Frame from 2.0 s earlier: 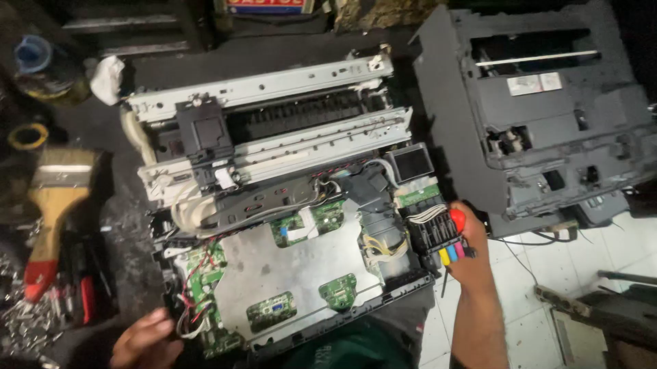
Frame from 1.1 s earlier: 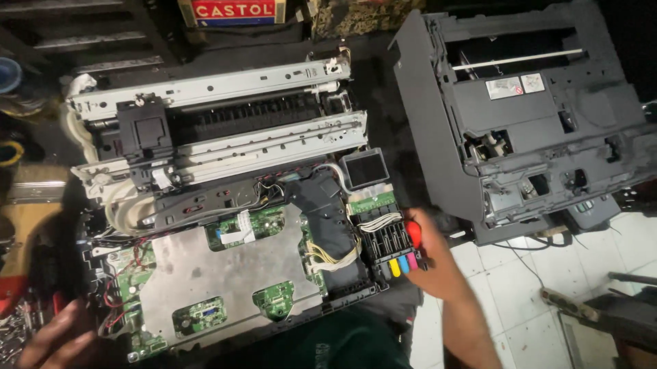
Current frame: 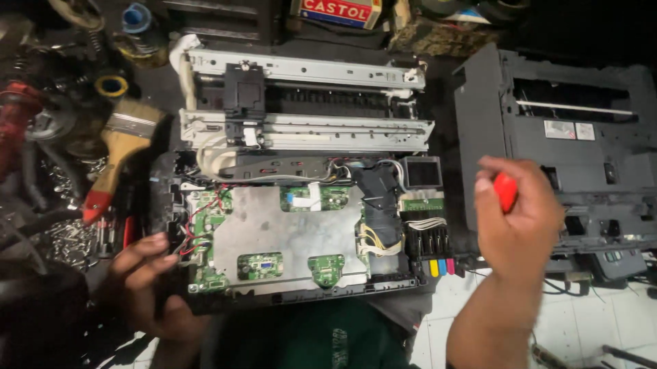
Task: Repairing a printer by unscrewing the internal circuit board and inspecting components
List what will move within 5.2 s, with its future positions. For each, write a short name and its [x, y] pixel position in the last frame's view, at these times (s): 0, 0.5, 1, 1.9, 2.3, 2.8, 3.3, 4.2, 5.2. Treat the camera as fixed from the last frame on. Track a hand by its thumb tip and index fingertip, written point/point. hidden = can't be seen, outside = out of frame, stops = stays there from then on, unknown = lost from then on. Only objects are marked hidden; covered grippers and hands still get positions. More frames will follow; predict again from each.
red-handled screwdriver: [504, 193] [404, 233] [382, 224] [386, 225] [386, 226] [387, 227] [392, 230] [384, 244] [390, 237]
yellow and white wire bundle: [379, 243] [379, 243] [372, 242] [373, 242] [373, 241] [374, 242] [373, 243] [370, 232] [372, 231]
left hand: [169, 301]/[171, 259] [206, 321]/[190, 279] [346, 312]/[349, 234] [330, 270]/[342, 233] stops
right hand: [485, 180]/[482, 165] [374, 230]/[383, 247] [361, 227]/[371, 242] [362, 225]/[368, 240] [362, 225]/[368, 242] [364, 227]/[372, 241] [369, 227]/[374, 244] [362, 239]/[367, 237] [360, 235]/[368, 250]

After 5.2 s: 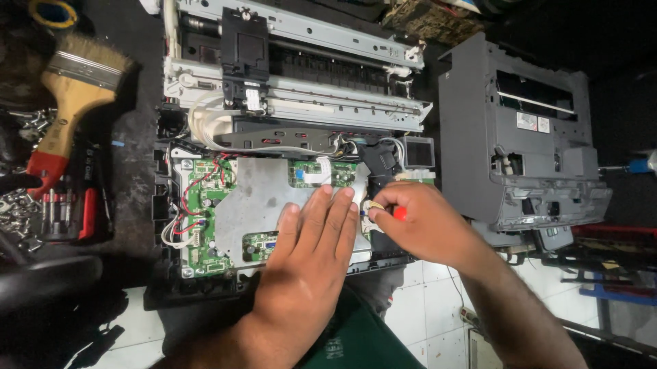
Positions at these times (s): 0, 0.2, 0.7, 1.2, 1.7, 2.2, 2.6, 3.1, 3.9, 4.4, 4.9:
red-handled screwdriver: [400, 213] [396, 210] [411, 220] [412, 229] [396, 236] [404, 220] [407, 226] [397, 219] [403, 216] [436, 233] [486, 257]
yellow and white wire bundle: [374, 208] [374, 206] [388, 209] [390, 220] [377, 223] [376, 211] [382, 212] [376, 212] [386, 212] [406, 226] [381, 221]
left hand: [345, 249]/[354, 207] [345, 245]/[353, 206] [343, 247]/[353, 205] [343, 248]/[354, 207] [346, 245]/[355, 204] [343, 246]/[354, 206] [345, 248]/[354, 207] [345, 246]/[354, 205] [338, 242]/[353, 203] [343, 249]/[357, 206] [251, 302]/[250, 291]
right hand: [370, 211]/[377, 226] [370, 209]/[383, 224] [377, 227]/[390, 229] [374, 232]/[373, 225] [370, 231]/[370, 221] [372, 223]/[375, 221] [375, 227]/[372, 216] [367, 220]/[402, 225] [378, 222]/[399, 233] [397, 237]/[396, 238] [446, 243]/[445, 223]

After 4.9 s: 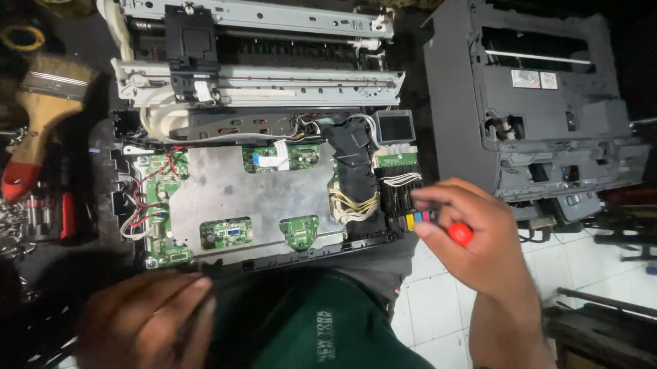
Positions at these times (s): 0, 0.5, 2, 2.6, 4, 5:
red-handled screwdriver: [460, 234] [434, 260] [424, 247] [421, 247] [372, 329] [391, 313]
small black plastic cover: hidden hidden [161, 295] [172, 293] [162, 308] outside
left hand: [212, 293]/[206, 282] [197, 288]/[173, 276] [188, 280]/[136, 280] [204, 285]/[161, 274] [198, 287]/[108, 291] outside
right hand: [416, 222]/[413, 201] [389, 257]/[398, 230] [392, 237]/[399, 222] [386, 237]/[397, 222] [375, 311]/[360, 298] [369, 340]/[338, 291]

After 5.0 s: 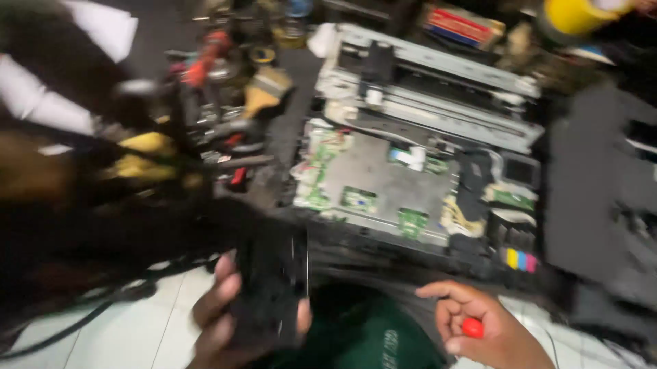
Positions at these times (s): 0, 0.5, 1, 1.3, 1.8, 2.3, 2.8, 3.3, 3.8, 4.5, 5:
red-handled screwdriver: [472, 328] [523, 361] [617, 358] outside outside [538, 355] [643, 364] [522, 289] [522, 289] [516, 292] [512, 298]
small black plastic cover: [269, 285] [452, 322] [514, 305] outside outside stops
long black plastic panel: [395, 244] [395, 244] [395, 244] [395, 244] [395, 244] [395, 244] [395, 244] [395, 244] [406, 245] [403, 248] [412, 243]
left hand: [274, 286]/[278, 319] outside/[452, 289] [433, 315]/[444, 235] [328, 265]/[333, 234] [351, 265]/[353, 240] [451, 352]/[458, 324] [370, 287]/[374, 278] [333, 235]/[322, 204] [336, 234]/[326, 221] [330, 229]/[329, 221] [325, 221]/[327, 235]
right hand: [444, 343]/[421, 292] [470, 360]/[499, 273] [538, 349]/[574, 274] outside outside outside [573, 338]/[592, 306] [480, 273]/[497, 256] [488, 272]/[493, 260] [487, 278]/[488, 264] [485, 275]/[486, 263]

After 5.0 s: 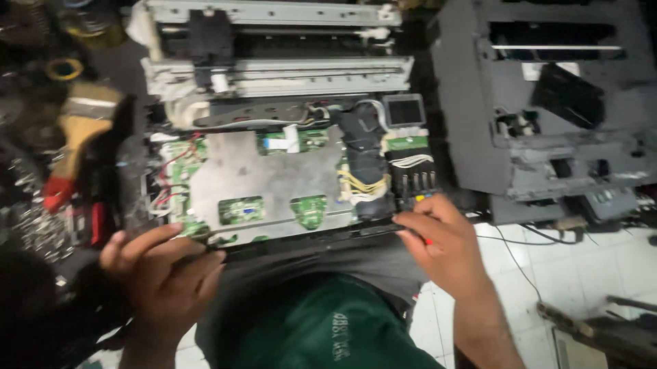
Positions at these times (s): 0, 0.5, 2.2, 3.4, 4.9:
red-handled screwdriver: [428, 242] hidden hidden [498, 249] [538, 211]
long black plastic panel: [308, 239] [313, 241] [337, 240] [58, 104] outside
left hand: [212, 249]/[220, 265] [213, 253]/[225, 258] [265, 309]/[250, 256] [151, 198]/[22, 141] [24, 159]/outside
right hand: [401, 229]/[397, 218] [404, 231]/[399, 226] [451, 244]/[422, 181] [400, 278]/[368, 172] [489, 241]/[452, 178]

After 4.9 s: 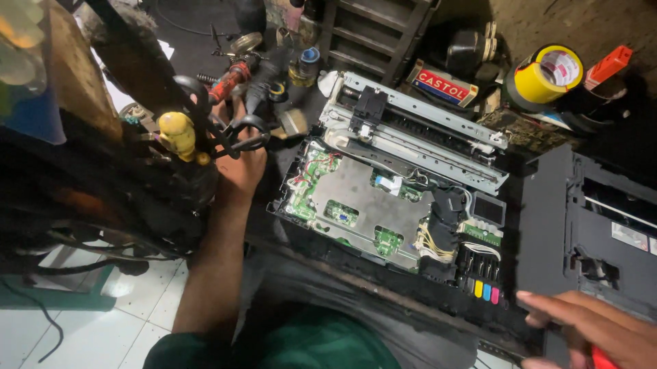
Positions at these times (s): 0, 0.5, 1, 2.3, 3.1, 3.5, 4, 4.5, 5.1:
red-handled screwdriver: [603, 359] [590, 362] outside outside outside outside [639, 361] [610, 315] [588, 266]
long black plastic panel: [262, 87] [257, 97] [258, 117] [268, 115] stops
left hand: [239, 127]/[232, 98] [228, 130]/[232, 111] [241, 128]/[232, 112] [287, 210]/[286, 174] [290, 212]/[275, 171] [426, 332]/[439, 311] [441, 304]/[442, 301] [403, 300]/[413, 312] [392, 258]/[413, 282]
right hand: [539, 367]/[518, 289] outside/[509, 298] outside/[528, 307] [476, 316]/[503, 285] outside/[647, 355] outside outside outside outside

